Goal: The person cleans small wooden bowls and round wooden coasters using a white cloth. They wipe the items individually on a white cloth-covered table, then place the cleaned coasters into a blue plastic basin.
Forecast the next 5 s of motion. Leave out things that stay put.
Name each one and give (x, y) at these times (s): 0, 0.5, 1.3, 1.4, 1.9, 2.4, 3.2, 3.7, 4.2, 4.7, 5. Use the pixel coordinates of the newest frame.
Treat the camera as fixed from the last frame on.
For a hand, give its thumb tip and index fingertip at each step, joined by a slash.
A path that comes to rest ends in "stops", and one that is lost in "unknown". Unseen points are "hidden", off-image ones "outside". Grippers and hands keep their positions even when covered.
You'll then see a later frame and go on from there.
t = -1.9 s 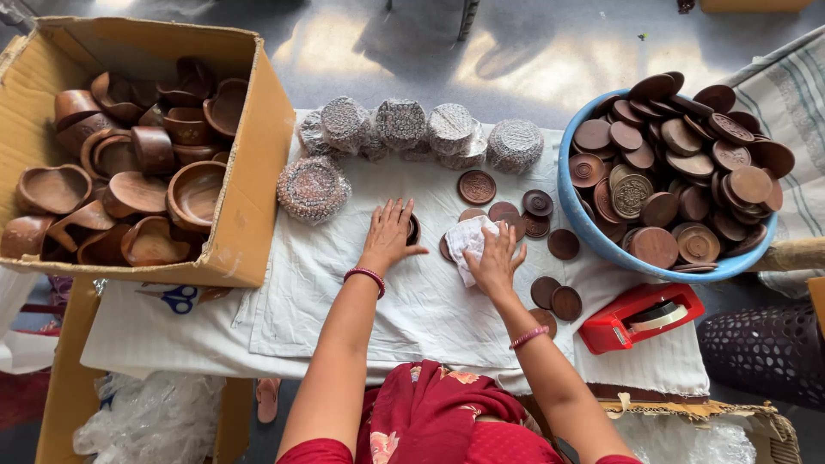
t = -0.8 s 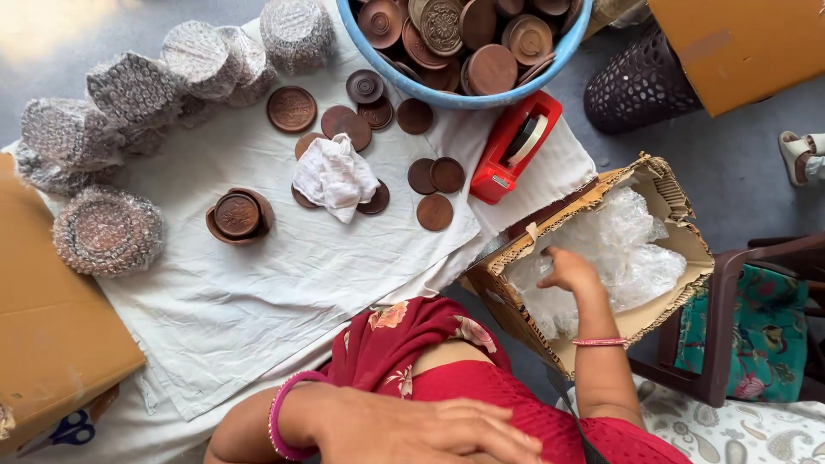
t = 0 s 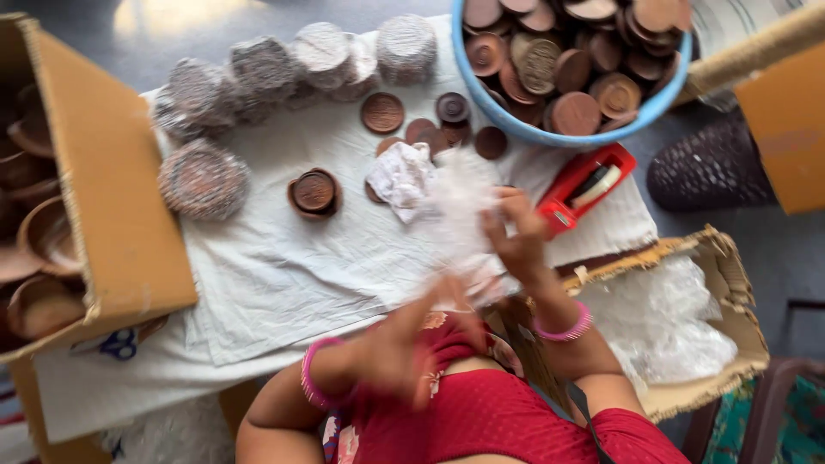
clear bubble wrap sheet: (458, 219) (355, 230) (359, 225) (359, 232) (343, 227) (366, 232) (335, 226) (311, 182) (312, 178) (330, 196) (327, 195)
left hand: (448, 397)/(477, 310) (332, 226)/(293, 225) (315, 214)/(322, 214) (334, 219)/(325, 200) (293, 207)/(261, 193) (346, 216)/(341, 220) (270, 203)/(267, 202) (278, 186)/(240, 160) (265, 171)/(250, 167) (306, 185)/(314, 169) (292, 174)/(290, 163)
right hand: (484, 211)/(494, 208) (365, 213)/(365, 195) (377, 213)/(373, 196) (370, 220)/(362, 202) (370, 215)/(362, 197) (365, 234)/(366, 208) (380, 203)/(373, 196) (352, 130)/(351, 120) (345, 132)/(349, 112) (324, 128)/(316, 107) (337, 136)/(328, 133)

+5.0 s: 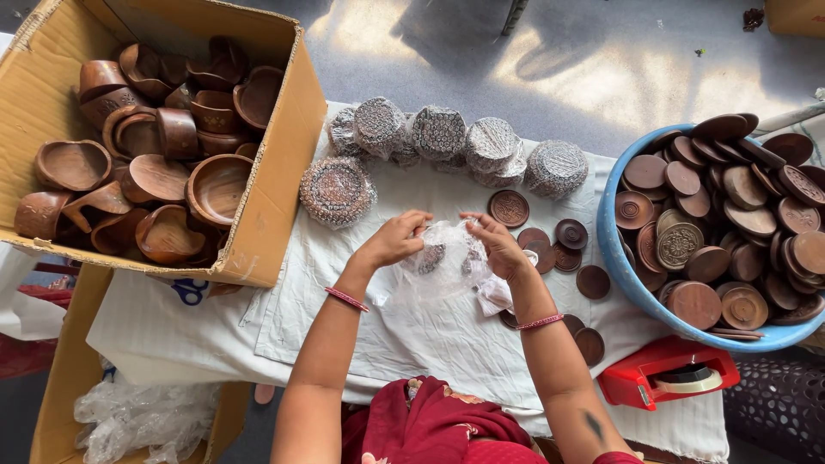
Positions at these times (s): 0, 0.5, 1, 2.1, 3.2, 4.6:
wooden holder filled with coasters: (423, 253) (423, 253) (423, 253) (421, 254) (432, 278) (431, 282)
clear bubble wrap sheet: (436, 268) (427, 235) (425, 255) (424, 255) (431, 283) (437, 279)
left hand: (420, 238)/(422, 227) (397, 211)/(390, 208) (429, 302)/(400, 229) (430, 289)/(409, 224) (429, 279)/(406, 254) (435, 291)/(437, 283)
right hand: (471, 223)/(461, 214) (466, 203)/(469, 190) (433, 295)/(439, 286) (428, 279)/(424, 219) (441, 294)/(455, 249) (419, 231)/(438, 240)

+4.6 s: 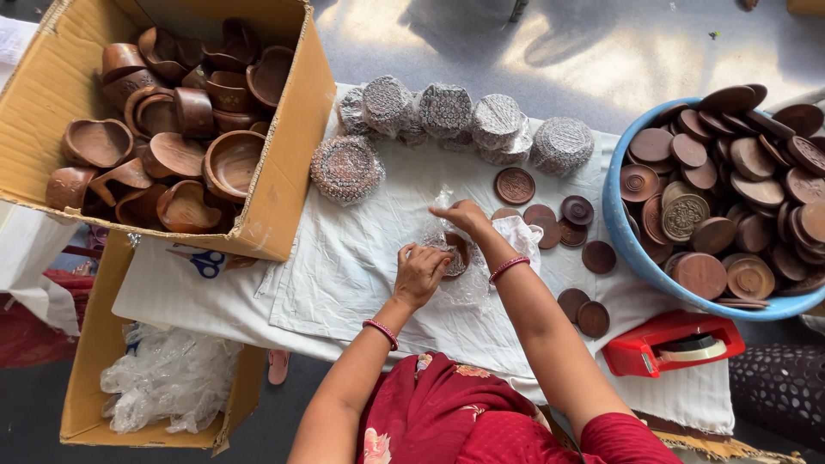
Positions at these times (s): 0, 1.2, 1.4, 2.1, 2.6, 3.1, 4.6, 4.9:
left hand: (449, 263)/(450, 255) (473, 281)/(459, 259) (471, 279)/(455, 260) (464, 277)/(455, 258) (454, 265)/(459, 240) (453, 268)/(456, 248) (466, 277)/(463, 249) (460, 269)/(463, 253)
right hand: (433, 208)/(451, 218) (457, 207)/(451, 211) (450, 215)/(448, 216) (469, 259)/(456, 245) (467, 271)/(457, 260) (461, 283)/(456, 268) (493, 271)/(504, 263) (478, 276)/(487, 258)

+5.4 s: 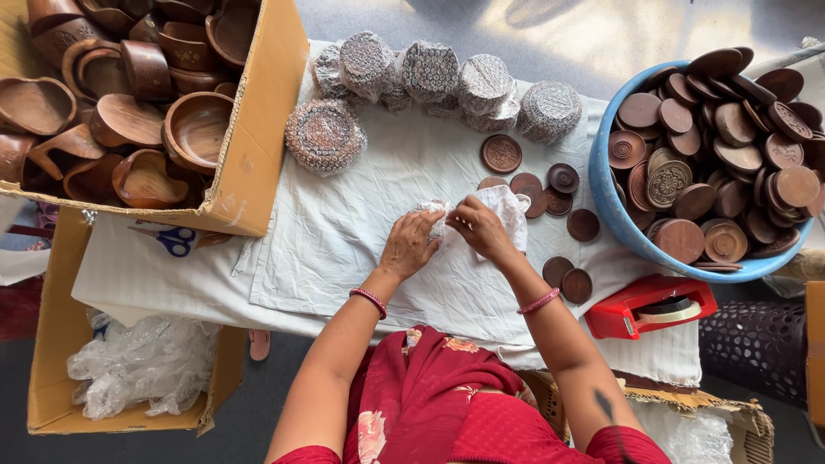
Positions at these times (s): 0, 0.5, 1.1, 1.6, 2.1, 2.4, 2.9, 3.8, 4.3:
clear bubble wrap sheet: (434, 226) (433, 229) (415, 231) (417, 227) (432, 227) (432, 224) stops
left hand: (439, 240)/(441, 211) (433, 236)/(393, 199) (404, 183)/(389, 155) (414, 235)/(369, 216) (424, 217)/(408, 211) (417, 220)/(415, 213) (431, 232)/(435, 217) (441, 244)/(428, 226) (446, 252)/(434, 224)
right hand: (447, 225)/(450, 220) (444, 219)/(448, 204) (432, 230)/(439, 185) (431, 234)/(433, 200) (432, 231)/(445, 208) (429, 224)/(440, 206) (442, 213)/(441, 201) (434, 230)/(430, 223) (447, 200)/(456, 195)

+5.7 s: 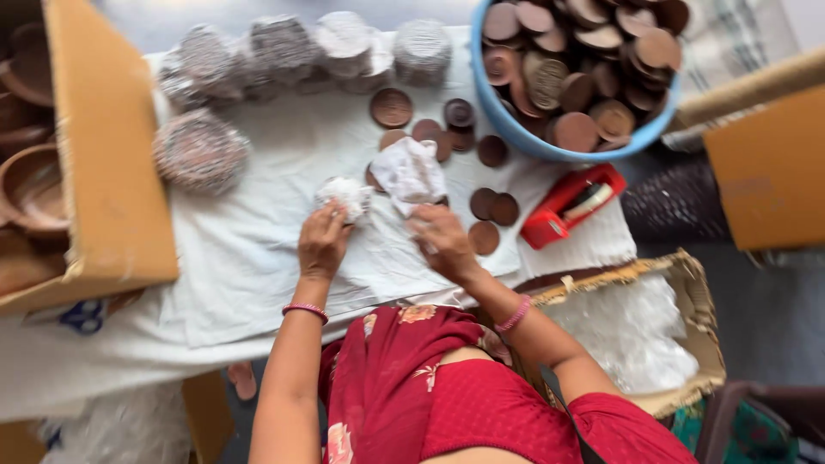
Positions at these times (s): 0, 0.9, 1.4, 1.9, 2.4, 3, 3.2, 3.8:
wooden holder filled with coasters: (340, 204) (353, 206) (355, 206) (357, 199) (355, 199) (355, 202) (352, 201) (350, 207)
clear bubble wrap sheet: (340, 201) (354, 204) (355, 203) (358, 197) (356, 196) (356, 199) (354, 198) (351, 206)
strip of clear tape: hidden hidden hidden hidden hidden (567, 247) (562, 240) (544, 247)
left hand: (351, 231)/(348, 209) (363, 227)/(358, 210) (366, 230)/(359, 211) (369, 225)/(363, 203) (367, 226)/(362, 204) (364, 222)/(361, 205) (355, 214)/(355, 207) (344, 217)/(353, 213)
right hand: (415, 241)/(409, 225) (566, 234)/(567, 235) (580, 238)/(577, 234) (586, 241)/(583, 242) (560, 243)/(552, 247) (559, 240)/(558, 248) (555, 236)/(554, 244) (550, 241)/(544, 246)

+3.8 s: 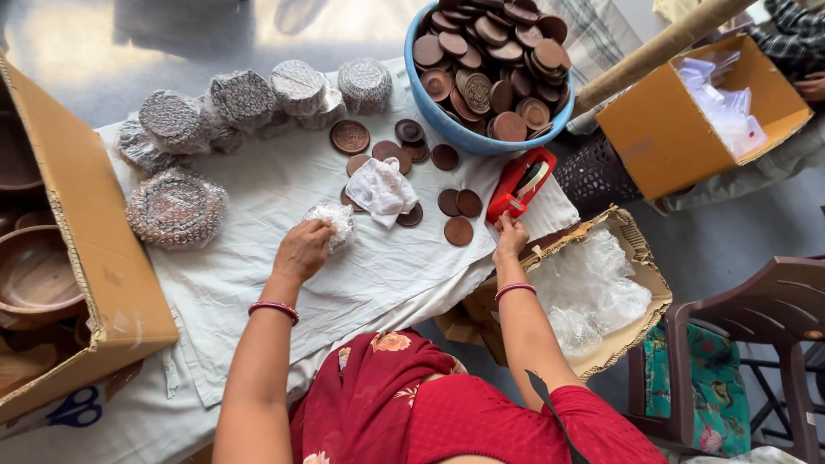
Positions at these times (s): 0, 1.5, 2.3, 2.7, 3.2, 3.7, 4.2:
strip of clear tape: (503, 217) (335, 239) (341, 241) (343, 242) (342, 237) hidden hidden
left hand: (326, 237)/(333, 231) (329, 245)/(316, 231) (331, 246)/(332, 234) (332, 248)/(333, 232) (339, 249)/(333, 234) (338, 239)/(324, 222) (274, 241)/(265, 231)
right hand: (507, 209)/(503, 216) (331, 230)/(345, 244) (343, 245)/(345, 248) (344, 249)/(355, 241) (341, 248)/(356, 239) (344, 248)/(357, 236) (345, 246)/(342, 228)

